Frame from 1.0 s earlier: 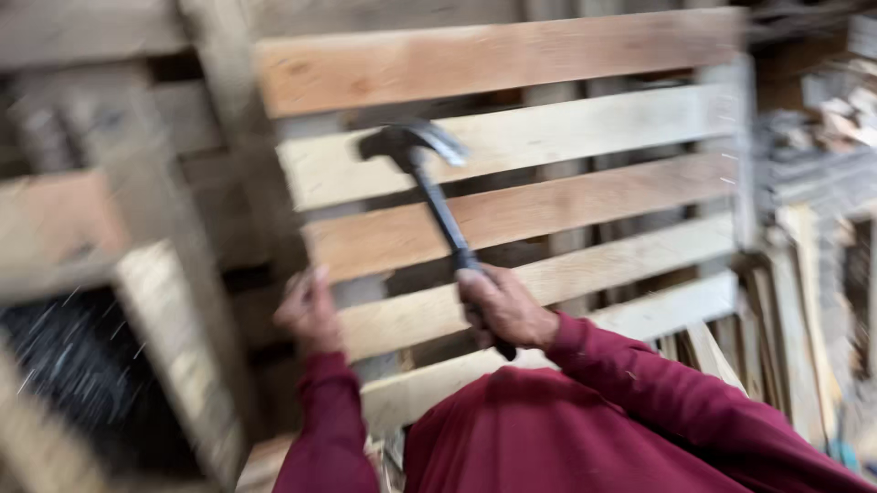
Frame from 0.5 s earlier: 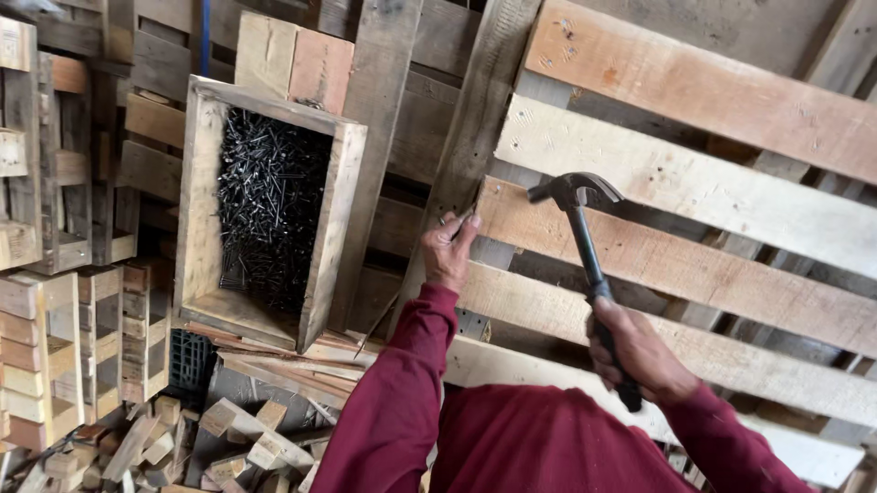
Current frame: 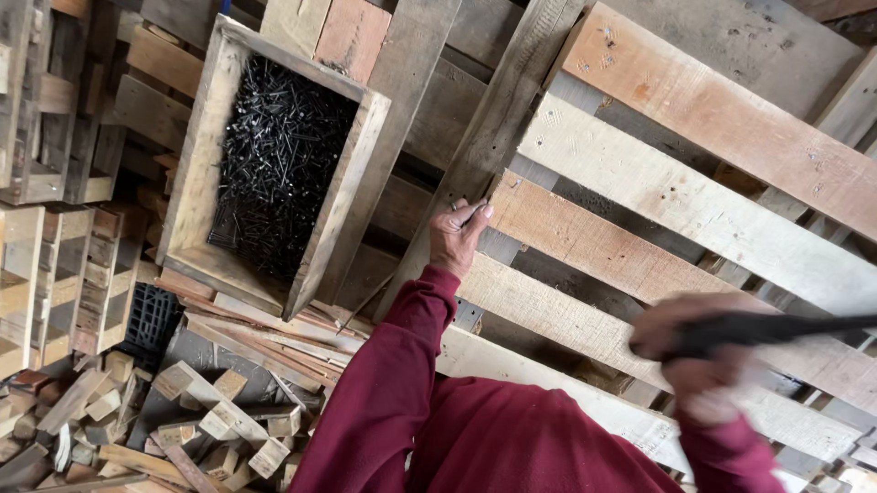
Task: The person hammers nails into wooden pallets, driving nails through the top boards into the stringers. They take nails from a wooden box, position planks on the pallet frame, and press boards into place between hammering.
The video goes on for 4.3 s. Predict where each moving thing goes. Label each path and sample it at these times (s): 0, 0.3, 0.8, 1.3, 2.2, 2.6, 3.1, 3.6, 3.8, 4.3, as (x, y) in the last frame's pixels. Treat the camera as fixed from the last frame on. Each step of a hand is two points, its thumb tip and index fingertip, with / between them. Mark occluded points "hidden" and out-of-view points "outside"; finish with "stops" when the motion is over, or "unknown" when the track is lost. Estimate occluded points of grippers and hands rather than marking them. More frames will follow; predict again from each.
claw hammer with black grip: (781, 327) (721, 247) (786, 252) (776, 269) (567, 259) (580, 288) (577, 276) (582, 285) (589, 288) (582, 282)
handful of nails: (469, 216) (469, 216) (471, 212) (448, 205) (468, 238) (478, 238) (486, 246) (480, 236) stops
left hand: (489, 210)/(489, 203) (488, 208)/(488, 202) (491, 202)/(490, 200) (456, 188)/(454, 193) (463, 213)/(466, 211) (467, 217)/(474, 218) (482, 221)/(493, 221) (478, 226)/(483, 217) (478, 222)/(483, 223) (474, 213)/(481, 230)
right hand: (730, 348)/(665, 310) (691, 312)/(653, 319) (762, 283)/(712, 276) (743, 291)/(701, 289) (569, 299)/(577, 306) (576, 325)/(576, 331) (577, 314)/(575, 325) (580, 322)/(576, 331) (586, 336)/(581, 337) (583, 321)/(581, 331)

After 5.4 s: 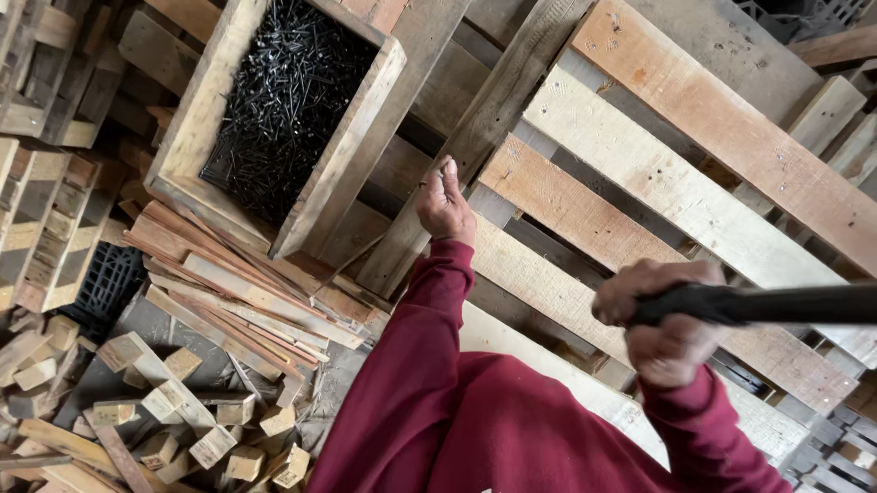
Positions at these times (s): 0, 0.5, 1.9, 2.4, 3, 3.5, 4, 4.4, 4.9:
claw hammer with black grip: (781, 304) (808, 306) (572, 275) (534, 302) (538, 321) (524, 317) (523, 290) (566, 311) (534, 312)
handful of nails: (441, 173) (435, 170) (451, 219) (451, 218) (429, 236) (429, 239) (428, 227) (406, 224) (399, 234)
left hand: (449, 161)/(449, 153) (435, 150)/(435, 153) (464, 210)/(464, 202) (472, 217)/(475, 211) (450, 230)/(446, 224) (453, 228)/(453, 230) (456, 214)/(448, 222) (412, 198)/(414, 210) (380, 208)/(395, 209)
right hand: (661, 326)/(631, 294) (653, 313)/(632, 285) (562, 326)/(558, 321) (522, 348)/(522, 351) (532, 348)/(531, 366) (524, 345)/(524, 363) (530, 317)/(524, 336) (524, 319)/(528, 324) (507, 321)/(513, 312)

